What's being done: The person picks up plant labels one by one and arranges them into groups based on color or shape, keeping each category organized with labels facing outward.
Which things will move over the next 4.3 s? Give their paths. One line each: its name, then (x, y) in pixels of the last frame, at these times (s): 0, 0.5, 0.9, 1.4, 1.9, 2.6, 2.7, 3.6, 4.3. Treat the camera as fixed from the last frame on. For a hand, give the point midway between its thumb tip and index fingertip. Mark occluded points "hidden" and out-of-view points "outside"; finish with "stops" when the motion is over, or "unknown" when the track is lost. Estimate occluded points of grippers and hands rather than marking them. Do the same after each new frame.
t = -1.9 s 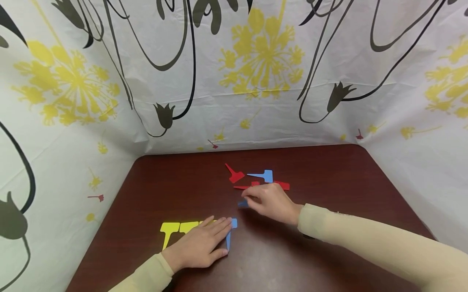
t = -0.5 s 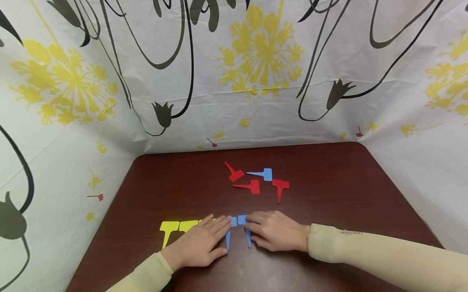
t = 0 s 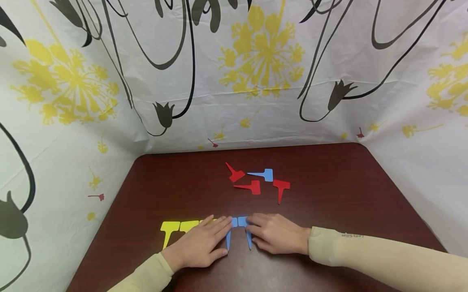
blue T-shaped plant label: (265, 174) (265, 174) (265, 174) (265, 174) (252, 174) hidden hidden hidden (257, 175)
right hand: (253, 235) (253, 235) (253, 229) (257, 192) (254, 174) (254, 175) (254, 175) (258, 162) (265, 176)

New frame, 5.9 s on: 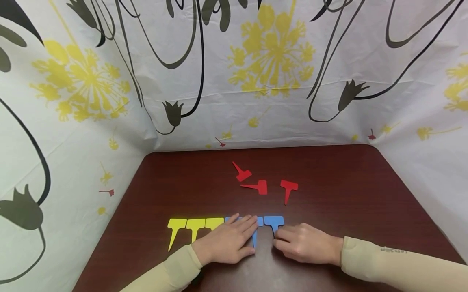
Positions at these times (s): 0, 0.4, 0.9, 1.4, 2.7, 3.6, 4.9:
red T-shaped plant label: (289, 188) (289, 188) (289, 188) (288, 187) (284, 193) (290, 210) (295, 223)
right hand: (284, 245) (279, 238) (280, 230) (294, 205) (299, 211) (307, 229) (311, 246)

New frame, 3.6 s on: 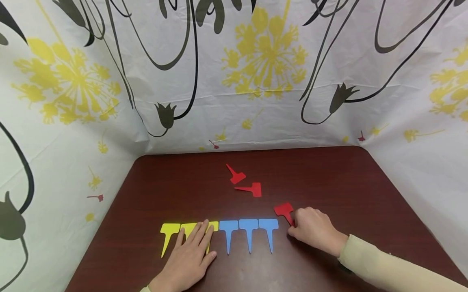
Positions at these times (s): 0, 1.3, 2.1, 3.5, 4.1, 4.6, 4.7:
red T-shaped plant label: (285, 212) (290, 225) stops
red T-shaped plant label: (253, 190) (253, 190) (253, 190) (240, 188) (238, 190) hidden hidden
right hand: (302, 230) (306, 248) (293, 224) (244, 189) (243, 190) (245, 193) (245, 194)

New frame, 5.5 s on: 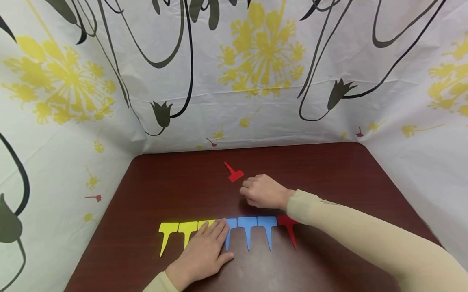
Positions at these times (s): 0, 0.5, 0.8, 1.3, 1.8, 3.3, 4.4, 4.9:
red T-shaped plant label: hidden hidden (258, 197) (268, 198) (285, 201) (310, 218) (309, 222) (306, 226)
right hand: (251, 194) (260, 199) (264, 200) (277, 204) (295, 209) (317, 233) (318, 230) (308, 211)

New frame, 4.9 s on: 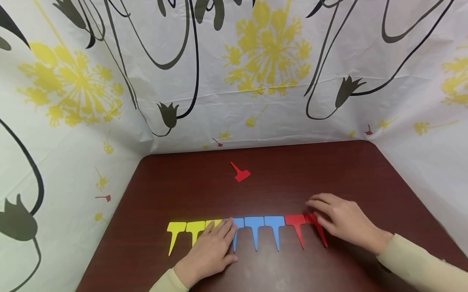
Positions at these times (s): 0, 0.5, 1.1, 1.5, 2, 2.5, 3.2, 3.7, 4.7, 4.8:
red T-shaped plant label: (241, 174) (241, 174) (239, 173) (238, 173) (238, 172) (238, 171) (247, 166) (260, 171) (318, 191) (321, 192)
right hand: (316, 211) (273, 182) (245, 174) (243, 175) (244, 178) (244, 174) (254, 161) (261, 164) (319, 185) (323, 187)

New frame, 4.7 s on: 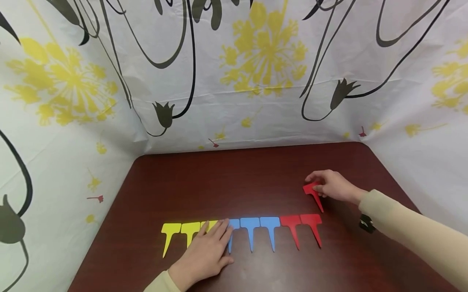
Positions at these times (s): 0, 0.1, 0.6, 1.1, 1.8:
red T-shaped plant label: (313, 192) (316, 193) (327, 206) (332, 215) (334, 222)
right hand: (315, 186) (318, 188) (326, 201) (331, 211) (332, 218)

